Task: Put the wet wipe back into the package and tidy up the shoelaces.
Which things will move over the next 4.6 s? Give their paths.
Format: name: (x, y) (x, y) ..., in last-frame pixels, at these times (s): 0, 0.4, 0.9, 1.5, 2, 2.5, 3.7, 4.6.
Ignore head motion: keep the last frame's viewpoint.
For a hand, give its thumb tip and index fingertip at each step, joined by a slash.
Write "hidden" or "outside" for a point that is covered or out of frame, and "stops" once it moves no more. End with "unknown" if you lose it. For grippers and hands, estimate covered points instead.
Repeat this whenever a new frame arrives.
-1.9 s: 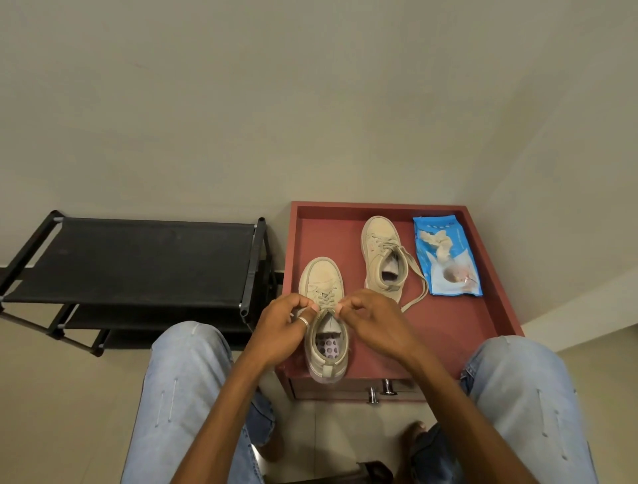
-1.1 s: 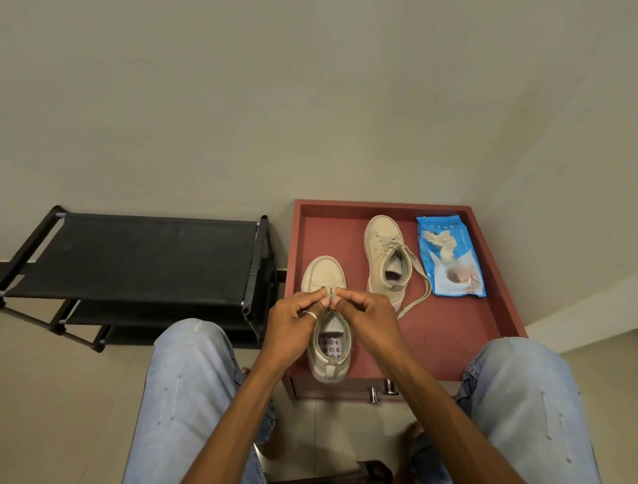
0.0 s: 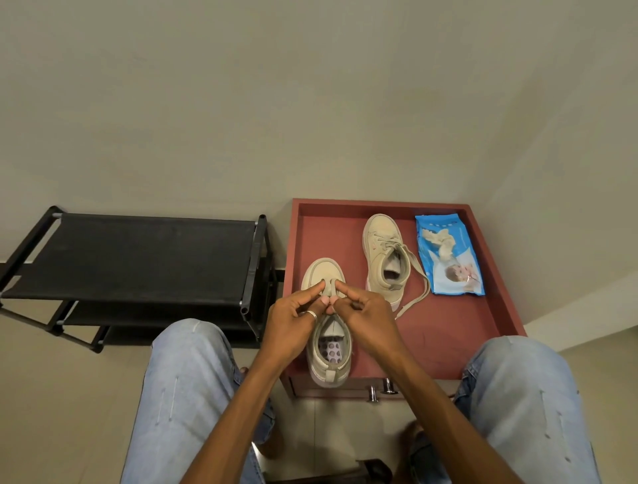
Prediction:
left hand: (324, 299)/(323, 279) (323, 298)/(323, 277) (325, 296)/(323, 283) (327, 298)/(329, 288) (330, 304)/(316, 278) (330, 309)/(324, 298) (322, 306)/(322, 306) (316, 290)/(315, 302)
right hand: (336, 301)/(333, 279) (332, 299)/(333, 277) (331, 299)/(340, 284) (329, 302)/(323, 309) (330, 295)/(322, 309) (331, 294)/(324, 307) (332, 295)/(328, 295) (345, 297)/(349, 302)

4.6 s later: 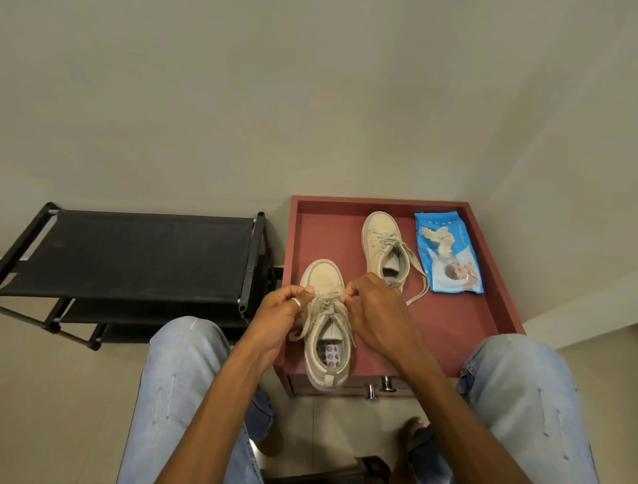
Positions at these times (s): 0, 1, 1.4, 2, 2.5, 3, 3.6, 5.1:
left hand: (316, 288)/(315, 300) (301, 307)/(294, 317) (301, 301)/(291, 316) (303, 303)/(292, 314) (304, 304)/(293, 316) (303, 304)/(292, 318) (303, 312)/(303, 303) (291, 307)/(290, 305)
right hand: (344, 295)/(348, 300) (361, 314)/(370, 320) (357, 305)/(373, 323) (356, 307)/(383, 318) (363, 286)/(378, 314) (382, 303)/(384, 314) (355, 310)/(354, 284) (364, 316)/(365, 313)

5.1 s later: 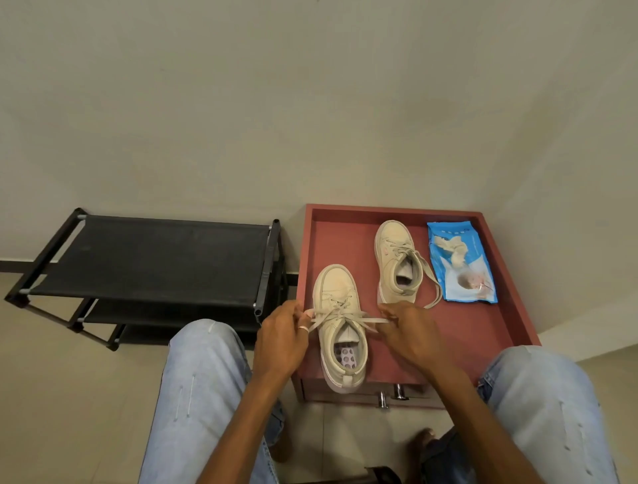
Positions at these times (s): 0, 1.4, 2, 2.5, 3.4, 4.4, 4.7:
beige lace-up sneaker: (340, 327) (338, 278) (350, 276) stops
beige lace-up sneaker: (399, 264) (399, 264) (393, 281) (393, 324) stops
left hand: (306, 311)/(305, 310) (327, 320)/(331, 300) (364, 340)/(366, 327) (383, 343)/(384, 327) (367, 301)/(378, 299) (335, 310)/(322, 266) (370, 316)/(380, 288)
right hand: (378, 323)/(378, 319) (347, 305)/(355, 281) (414, 317)/(406, 316) (407, 337)/(410, 339) (431, 283)/(422, 285) (452, 292)/(449, 305) (451, 299)/(447, 290)

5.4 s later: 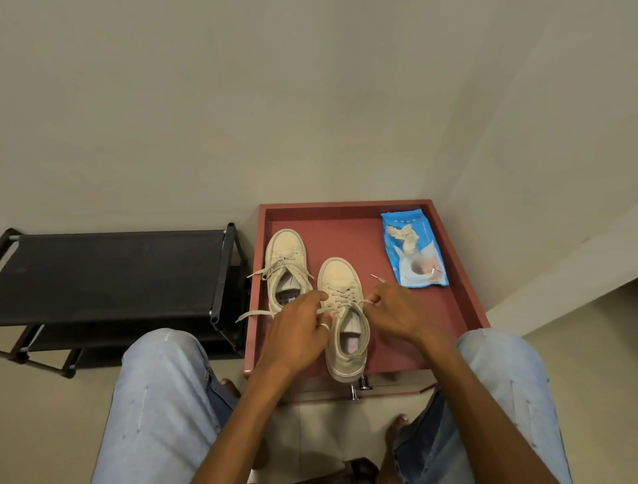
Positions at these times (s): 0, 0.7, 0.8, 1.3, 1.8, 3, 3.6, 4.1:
left hand: (329, 310)/(327, 292) (349, 289)/(355, 277) (344, 285)/(352, 282) (317, 272)/(332, 275) (294, 255)/(328, 274) (319, 292)/(320, 279) (334, 300)/(331, 303) (339, 296)/(351, 314)
right hand: (367, 305)/(382, 317) (345, 280)/(341, 288) (344, 282)/(339, 287) (343, 308)/(334, 295) (336, 296)/(338, 296) (412, 258)/(401, 275) (359, 319)/(358, 304) (347, 299)/(346, 309)

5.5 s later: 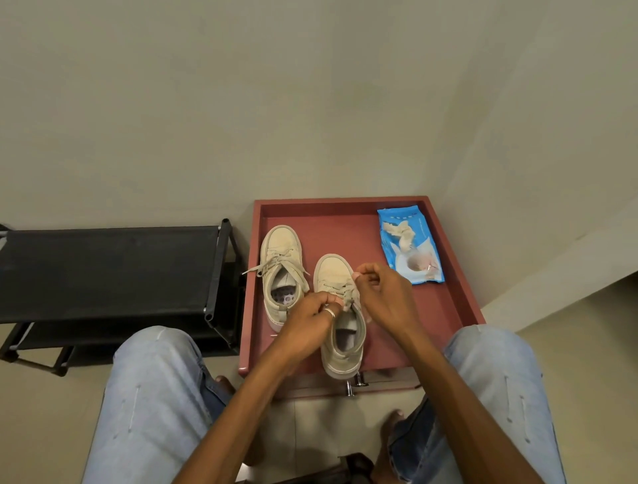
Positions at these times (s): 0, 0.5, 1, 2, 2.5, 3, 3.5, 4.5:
left hand: (339, 301)/(347, 310) (335, 291)/(346, 297) (330, 284)/(329, 301) (335, 285)/(332, 302) (324, 293)/(322, 307) (305, 306)/(308, 307) (325, 313)/(332, 295) (336, 291)/(345, 287)
right hand: (358, 275)/(355, 275) (344, 298)/(339, 280) (394, 259)/(387, 251) (354, 292)/(353, 301) (382, 294)/(395, 313) (391, 302)/(398, 317) (359, 307)/(355, 294) (351, 292)/(345, 291)

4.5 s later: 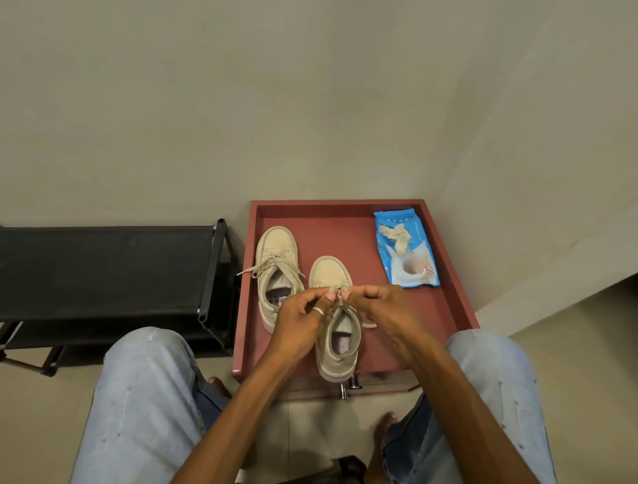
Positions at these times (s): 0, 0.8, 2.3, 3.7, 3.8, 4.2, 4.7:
left hand: (332, 294)/(341, 290) (333, 289)/(332, 281) (336, 308)/(333, 299) (331, 297)/(325, 296) (330, 298)/(326, 295) (332, 300)/(326, 297) (335, 299)/(329, 295)
right hand: (347, 294)/(340, 294) (342, 292)/(336, 284) (342, 289)/(336, 299) (337, 283)/(344, 280) (341, 281)/(347, 280) (348, 279)/(349, 290) (340, 303)/(348, 312)

